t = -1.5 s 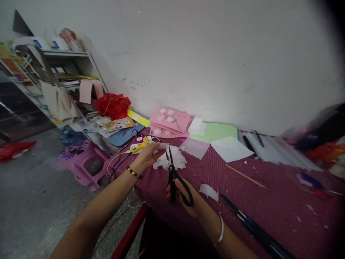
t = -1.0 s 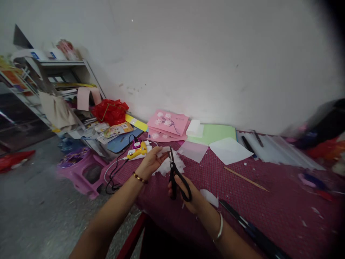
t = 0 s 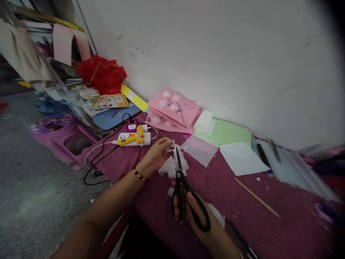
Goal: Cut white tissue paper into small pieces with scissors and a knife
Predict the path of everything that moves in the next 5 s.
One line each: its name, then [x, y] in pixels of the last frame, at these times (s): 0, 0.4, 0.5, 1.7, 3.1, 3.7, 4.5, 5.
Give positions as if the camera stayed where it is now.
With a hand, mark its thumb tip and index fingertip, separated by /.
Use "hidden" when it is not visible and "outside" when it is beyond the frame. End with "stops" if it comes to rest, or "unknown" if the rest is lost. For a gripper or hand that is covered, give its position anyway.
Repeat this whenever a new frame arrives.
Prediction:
black-handled scissors: [180, 178] [182, 176] [182, 176] [184, 175] [184, 178] [188, 175] [184, 176] [185, 178]
white tissue paper strip: [172, 145] [178, 147] [178, 147] [176, 149] [175, 151] [173, 147] [177, 148] [178, 150]
left hand: [174, 142]/[169, 143] [178, 148]/[175, 149] [178, 148]/[176, 149] [178, 151]/[176, 152] [177, 156]/[177, 143] [174, 151]/[173, 139] [180, 155]/[179, 146] [177, 158]/[179, 146]
right hand: [188, 192]/[174, 186] [185, 190]/[177, 187] [185, 190]/[176, 186] [185, 190]/[180, 190] [189, 192]/[178, 185] [192, 188]/[181, 184] [186, 189]/[178, 185] [194, 190]/[177, 185]

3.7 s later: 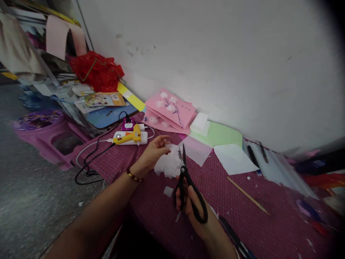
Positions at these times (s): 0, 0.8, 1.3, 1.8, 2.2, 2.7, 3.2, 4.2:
black-handled scissors: [184, 173] [180, 175] [181, 176] [219, 177] [249, 196] [267, 202] [234, 177] [197, 168]
white tissue paper strip: [214, 212] [214, 212] [214, 212] [214, 212] [214, 212] [217, 217] [194, 161] [186, 147]
left hand: [171, 150]/[171, 139] [177, 154]/[176, 145] [174, 157]/[176, 146] [175, 152]/[177, 146] [181, 158]/[182, 156] [217, 214]/[212, 210] [195, 160]/[186, 158] [183, 142]/[186, 142]
right hand: [189, 185]/[178, 183] [182, 187]/[174, 184] [191, 187]/[174, 183] [239, 196]/[203, 183] [270, 217]/[237, 201] [286, 227]/[248, 208] [247, 195]/[223, 185] [195, 180]/[191, 175]

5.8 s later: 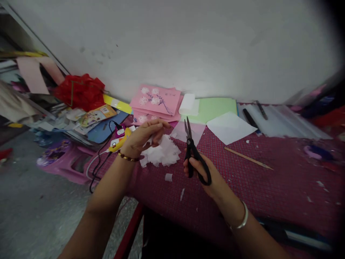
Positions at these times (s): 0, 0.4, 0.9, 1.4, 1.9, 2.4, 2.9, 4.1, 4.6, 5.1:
black-handled scissors: [190, 145] [181, 157] [184, 158] [174, 165] [181, 158] [180, 157] [182, 156] [176, 160] stops
white tissue paper strip: [167, 140] [172, 115] [181, 134] [172, 127] [174, 133] [173, 134] [166, 135] [168, 140] [165, 140] [162, 141]
left hand: [164, 125]/[169, 128] [164, 97]/[165, 99] [169, 117]/[169, 122] [163, 113]/[164, 116] [164, 122]/[165, 123] [165, 124]/[166, 126] [163, 135]/[163, 123] [164, 144]/[172, 127] [163, 144]/[171, 130] [163, 145]/[171, 132]
right hand: [188, 158]/[187, 155] [191, 171]/[176, 167] [192, 168]/[176, 168] [179, 175]/[171, 177] [186, 167]/[176, 173] [182, 166]/[176, 170] [184, 162]/[180, 169] [179, 168]/[174, 173] [178, 169]/[174, 174] [175, 171]/[176, 171]

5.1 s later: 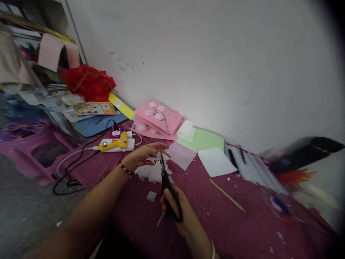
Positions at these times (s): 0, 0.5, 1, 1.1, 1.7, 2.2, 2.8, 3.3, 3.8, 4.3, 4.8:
black-handled scissors: [164, 177] [171, 174] [166, 176] [166, 177] [167, 176] [168, 175] [194, 171] [177, 176] [178, 177] [176, 174] [230, 183]
white tissue paper strip: [160, 155] [164, 153] [161, 146] [161, 149] [164, 153] [165, 154] hidden hidden hidden hidden hidden
left hand: [157, 159]/[168, 149] [161, 155]/[164, 146] [162, 147]/[161, 138] [163, 149]/[162, 141] [165, 157]/[167, 148] [164, 159]/[170, 146] [156, 152]/[159, 151] [169, 162]/[175, 158] [172, 166]/[176, 162] [165, 146]/[163, 150] [163, 181]/[168, 180]
right hand: [165, 188]/[162, 189] [170, 183]/[168, 185] [171, 186]/[161, 185] [170, 187]/[160, 187] [167, 185]/[163, 188] [179, 184]/[161, 184] [210, 184]/[180, 176] [194, 187]/[166, 185] [196, 188]/[167, 186] [193, 183]/[167, 181] [258, 213]/[214, 186]

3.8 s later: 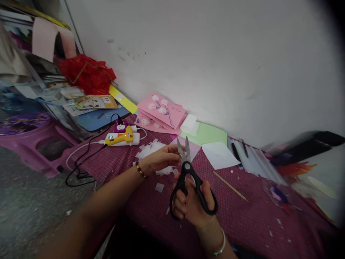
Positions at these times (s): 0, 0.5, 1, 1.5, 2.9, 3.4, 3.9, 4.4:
black-handled scissors: [188, 170] [186, 168] [242, 175] [279, 235] hidden hidden [265, 234] outside
left hand: [182, 160]/[185, 155] [174, 140]/[171, 144] [171, 174]/[177, 173] [154, 162]/[158, 158] [167, 152]/[164, 153] [168, 148]/[170, 148] [179, 140]/[177, 138] [218, 182]/[214, 175]
right hand: [206, 180]/[178, 178] [203, 176]/[177, 173] [269, 203]/[225, 179] outside/[268, 237] unknown

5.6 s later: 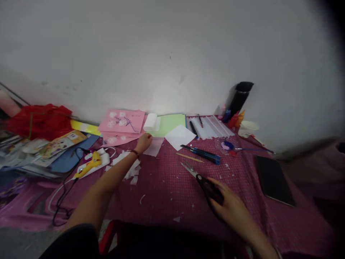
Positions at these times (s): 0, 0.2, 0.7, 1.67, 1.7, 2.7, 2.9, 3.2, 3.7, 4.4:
black-handled scissors: [201, 180] [197, 172] [196, 171] [200, 173] stops
square white tissue paper sheet: [154, 147] [154, 147] [149, 146] [166, 186] [166, 188] [167, 186] [166, 186] [167, 186] stops
left hand: [153, 138]/[153, 139] [142, 140]/[143, 140] [148, 134]/[150, 134] [150, 201]/[152, 202] [148, 200]/[151, 201] [148, 190]/[148, 198] [147, 187]/[146, 197] [150, 184]/[151, 180] [151, 185]/[153, 180] [161, 179]/[167, 173]
right hand: [210, 196]/[206, 179] [205, 185]/[202, 174] [204, 181]/[203, 176] [187, 209]/[174, 191] [187, 211]/[173, 191] [178, 189]/[178, 189] [177, 191]/[178, 192] [178, 189]/[180, 193] [178, 188]/[177, 182] [176, 189]/[173, 188]

